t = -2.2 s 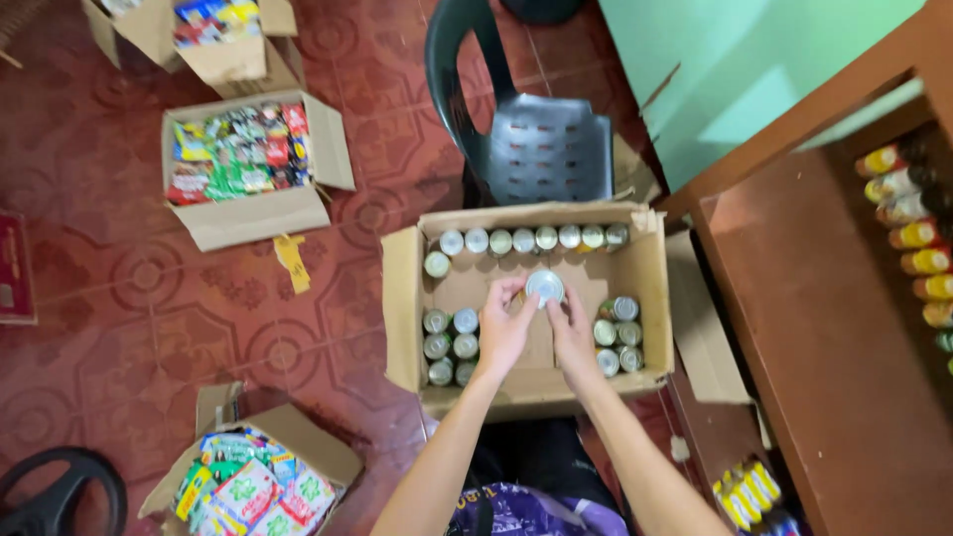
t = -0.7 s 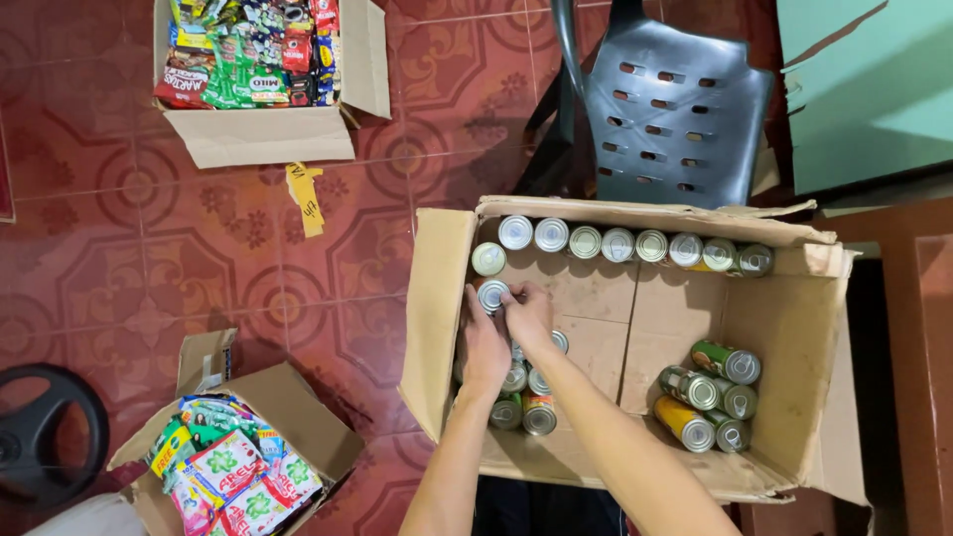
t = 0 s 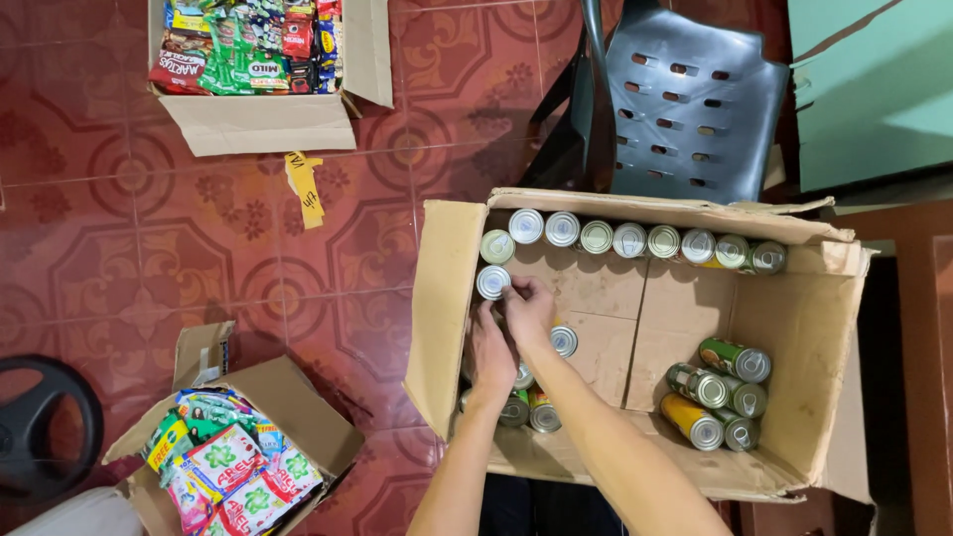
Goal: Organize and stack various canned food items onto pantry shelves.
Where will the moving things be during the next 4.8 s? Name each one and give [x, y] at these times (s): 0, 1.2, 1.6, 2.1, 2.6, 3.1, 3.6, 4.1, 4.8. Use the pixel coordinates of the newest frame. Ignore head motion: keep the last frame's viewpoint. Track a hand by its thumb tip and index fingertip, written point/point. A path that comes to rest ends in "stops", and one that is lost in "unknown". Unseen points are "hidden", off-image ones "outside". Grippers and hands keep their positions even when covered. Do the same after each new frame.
silver-top can with orange label: [493, 283] [492, 287] [488, 290] [478, 290] [474, 303] [474, 303] [474, 303] [474, 303] hidden
left hand: [504, 325]/[488, 299] [499, 319]/[488, 280] [506, 319]/[478, 280] [506, 320]/[469, 280] [509, 339]/[476, 300] [561, 402]/[553, 371] outside outside outside
right hand: [506, 287]/[508, 283] [501, 293]/[520, 247] [504, 291]/[508, 273] [497, 294]/[492, 259] [533, 323]/[544, 279] [602, 407]/[628, 361] outside outside outside

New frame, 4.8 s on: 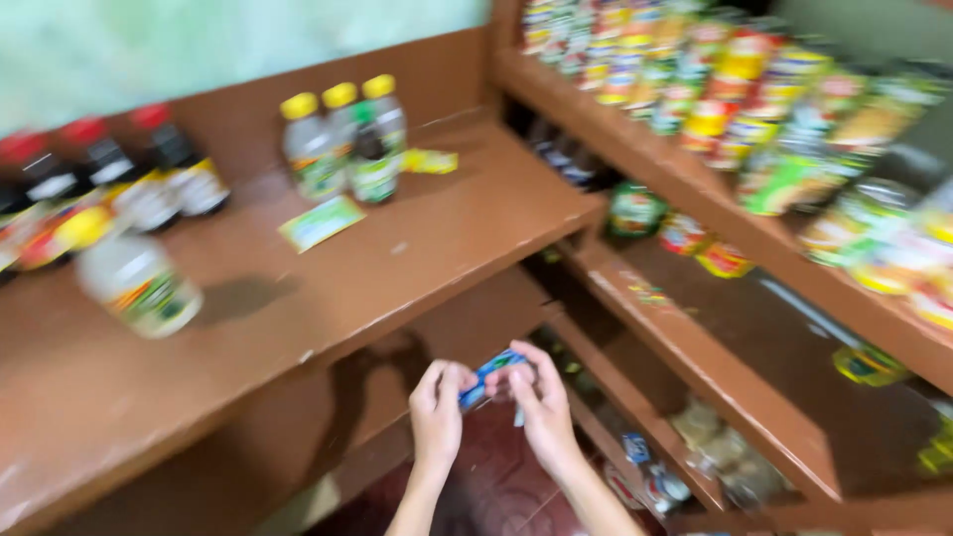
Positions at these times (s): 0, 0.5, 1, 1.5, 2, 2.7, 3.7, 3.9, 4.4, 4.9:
yellow Argentina can: hidden outside outside outside outside outside [659, 428] [559, 412] [356, 425] [252, 514]
left hand: [452, 366]/[466, 381] [629, 399]/[634, 419] [895, 510]/[904, 510] outside outside outside [623, 433]/[598, 387] [549, 421]/[528, 381] [386, 435]/[365, 399] [275, 497]/[261, 488]
right hand: [517, 372]/[516, 343] [695, 446]/[690, 420] outside/[928, 527] outside outside outside [642, 410]/[627, 396] [566, 399]/[555, 387] [407, 405]/[400, 395] [306, 471]/[292, 464]

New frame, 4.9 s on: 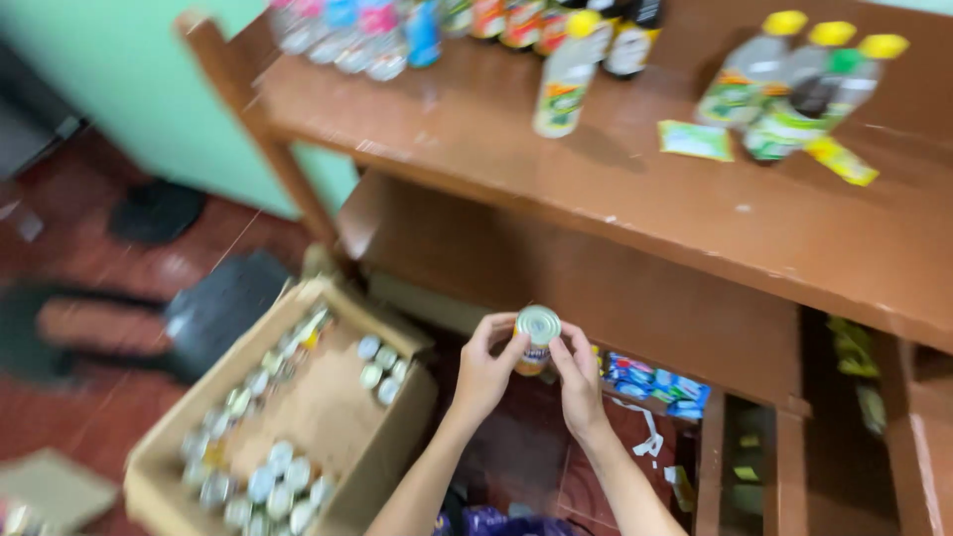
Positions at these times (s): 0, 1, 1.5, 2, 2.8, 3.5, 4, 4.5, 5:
yellow Argentina can: [535, 338] [322, 450] [196, 467] [192, 450] [181, 439] [181, 445] [119, 455] [131, 449] [122, 465]
left hand: [526, 335]/[518, 318] [311, 438]/[313, 433] [207, 464]/[213, 450] [193, 461]/[200, 451] [214, 466]/[188, 443] [209, 467]/[182, 459] [206, 467]/[169, 468] [201, 467]/[169, 464] [212, 469]/[181, 463]
right hand: [557, 341]/[546, 324] [353, 434]/[346, 413] [238, 466]/[248, 438] [232, 465]/[234, 430] [207, 452]/[204, 425] [204, 456]/[201, 428] [140, 460]/[137, 430] [145, 449]/[145, 426] [133, 474]/[121, 447]

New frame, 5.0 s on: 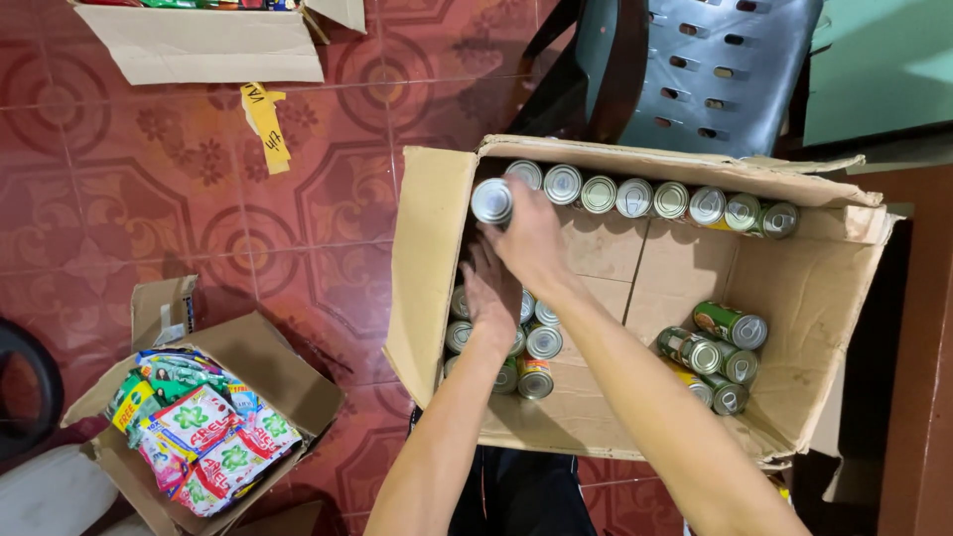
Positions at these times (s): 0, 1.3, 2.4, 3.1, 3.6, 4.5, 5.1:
gold-top can with yellow label: hidden [519, 241] [525, 271] [532, 275] stops
gold-top can with dark green label: [599, 195] [599, 195] [599, 195] [599, 195] [599, 195] [608, 226] [608, 219]
left hand: [504, 275]/[494, 230] [491, 275]/[490, 220] [497, 273]/[499, 225] [519, 261]/[493, 200] [521, 264]/[495, 200] [527, 257]/[491, 191] [526, 252]/[494, 190]
right hand: [485, 224]/[510, 176] [520, 244]/[524, 222] [538, 268]/[537, 257] [528, 242]/[520, 202] [530, 258]/[521, 196] [609, 241]/[613, 234] [617, 232]/[614, 224]

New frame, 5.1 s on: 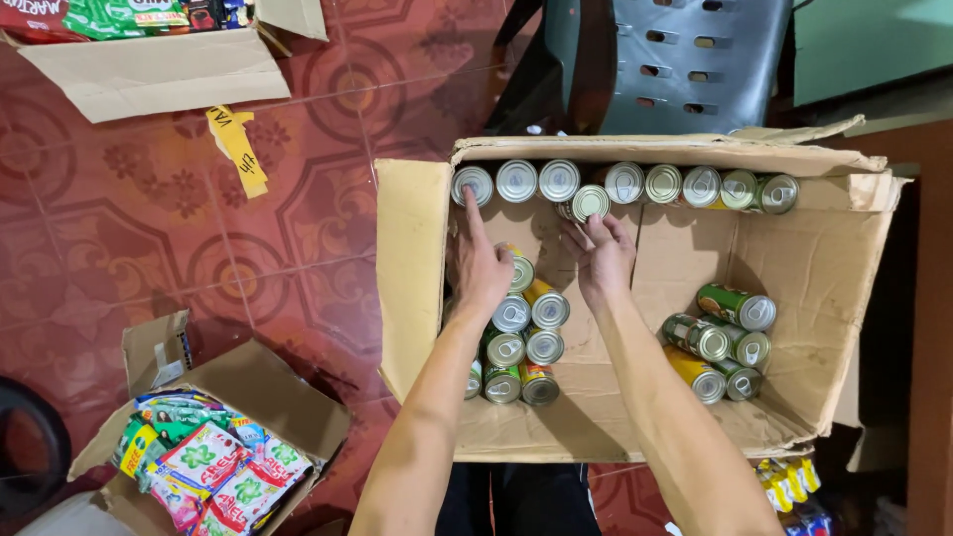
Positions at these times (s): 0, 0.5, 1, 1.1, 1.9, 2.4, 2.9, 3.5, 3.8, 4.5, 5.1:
gold-top can with dark green label: [587, 204] [588, 201] [593, 203] [593, 205] [560, 245] stops
left hand: [504, 248]/[461, 188] [504, 248]/[460, 184] [509, 248]/[465, 187] [507, 248]/[465, 191] [590, 335]/[603, 319] [832, 525]/[829, 532] outside outside outside outside unknown
right hand: [597, 217]/[593, 209] [604, 214]/[602, 206] [608, 213]/[606, 207] [609, 215]/[604, 210] [692, 298]/[663, 275] outside outside outside outside unknown

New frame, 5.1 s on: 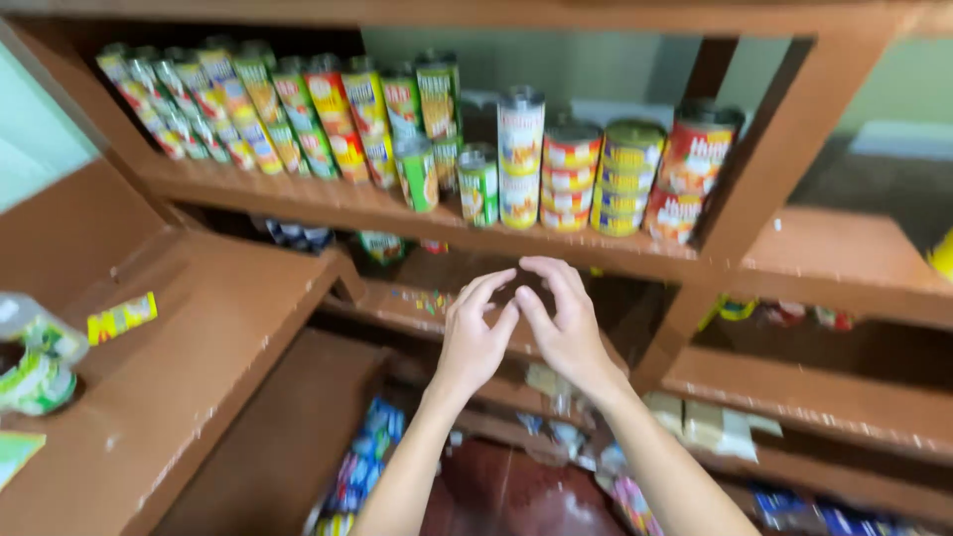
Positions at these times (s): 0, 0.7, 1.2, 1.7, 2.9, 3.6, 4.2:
white Century Tuna can: [521, 132] [516, 171] [504, 162] [410, 229] outside outside outside
left hand: [519, 301]/[513, 269] [517, 197]/[489, 159] [504, 185]/[478, 145] [411, 250]/[374, 209] outside outside outside
right hand: [522, 294]/[525, 266] [525, 190]/[553, 135] [514, 177]/[532, 138] [426, 253]/[445, 205] outside outside outside

